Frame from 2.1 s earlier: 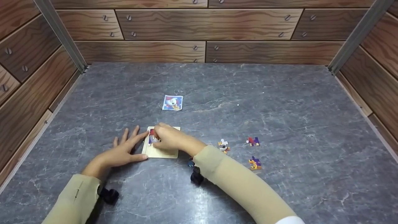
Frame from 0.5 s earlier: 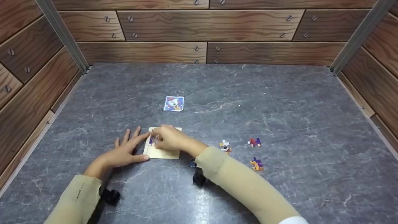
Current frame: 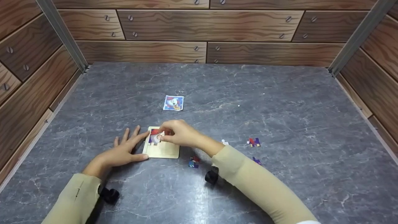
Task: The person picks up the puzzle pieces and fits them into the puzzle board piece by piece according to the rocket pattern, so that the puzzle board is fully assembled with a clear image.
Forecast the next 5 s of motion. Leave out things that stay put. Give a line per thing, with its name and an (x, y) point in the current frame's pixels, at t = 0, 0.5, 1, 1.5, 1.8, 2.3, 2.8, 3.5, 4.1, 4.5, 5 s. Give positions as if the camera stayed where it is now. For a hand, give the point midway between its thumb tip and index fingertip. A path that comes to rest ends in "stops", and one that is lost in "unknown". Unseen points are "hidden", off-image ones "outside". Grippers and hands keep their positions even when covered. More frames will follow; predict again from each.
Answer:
white, black and orange puzzle piece: (225, 143) (225, 143) (225, 143) (225, 143) (225, 143) (224, 147) (224, 147) (224, 145) (217, 141) (206, 139) (190, 138)
right hand: (167, 139) (179, 141) (198, 141) (221, 142) (229, 146) (231, 149) (232, 151) (232, 148) (226, 145) (215, 144) (199, 143)

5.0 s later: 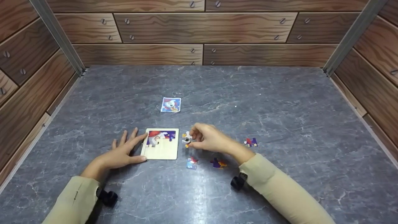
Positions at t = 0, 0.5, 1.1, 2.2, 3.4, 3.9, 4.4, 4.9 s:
white, black and orange puzzle piece: (187, 139) (173, 140) (159, 141) stops
right hand: (197, 144) (183, 144) (170, 145) (171, 147) (169, 146) (169, 144) (179, 144) (194, 139)

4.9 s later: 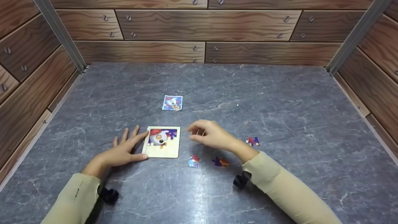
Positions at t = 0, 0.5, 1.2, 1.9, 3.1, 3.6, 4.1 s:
red and purple puzzle piece: (252, 141) (252, 141) (252, 141) (252, 141) (252, 138) (244, 137) (227, 137)
right hand: (195, 138) (213, 138) (238, 135) (258, 138) (260, 143) (253, 141) (236, 142)

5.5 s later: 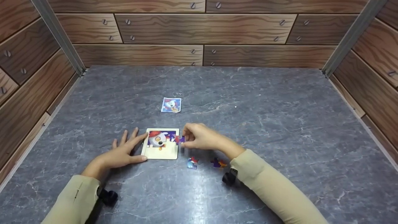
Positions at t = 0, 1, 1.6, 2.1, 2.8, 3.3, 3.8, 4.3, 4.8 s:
red and purple puzzle piece: (179, 140) (171, 141) stops
right hand: (190, 144) (181, 146) (178, 145) (175, 145) (176, 145) (183, 146) (189, 146) (199, 155) (202, 165)

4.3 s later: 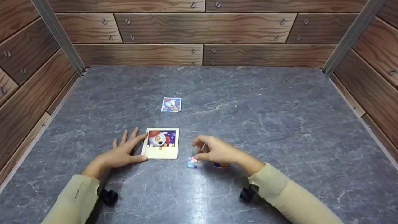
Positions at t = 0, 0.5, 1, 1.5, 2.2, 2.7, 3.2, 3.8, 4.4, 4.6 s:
blue and red puzzle piece: (192, 163) (192, 163) (192, 163) (191, 163) (179, 157) (164, 150) (153, 148) (150, 150) stops
right hand: (199, 154) (202, 164) (201, 167) (201, 167) (188, 161) (174, 155) (164, 153) (161, 154) stops

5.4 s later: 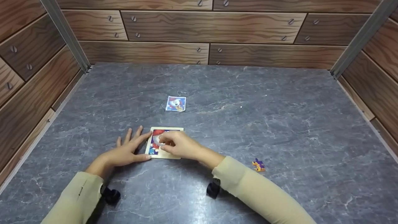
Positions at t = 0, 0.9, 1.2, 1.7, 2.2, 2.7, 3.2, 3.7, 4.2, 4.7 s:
purple, orange and red puzzle piece: (226, 163) (226, 163) (226, 163) (224, 164) (225, 164) (224, 166) (224, 164) (215, 160) (200, 156) (182, 151)
right hand: (168, 149) (198, 147) (216, 149) (231, 164) (233, 169) (233, 169) (233, 167) (223, 163) (209, 159) (192, 155)

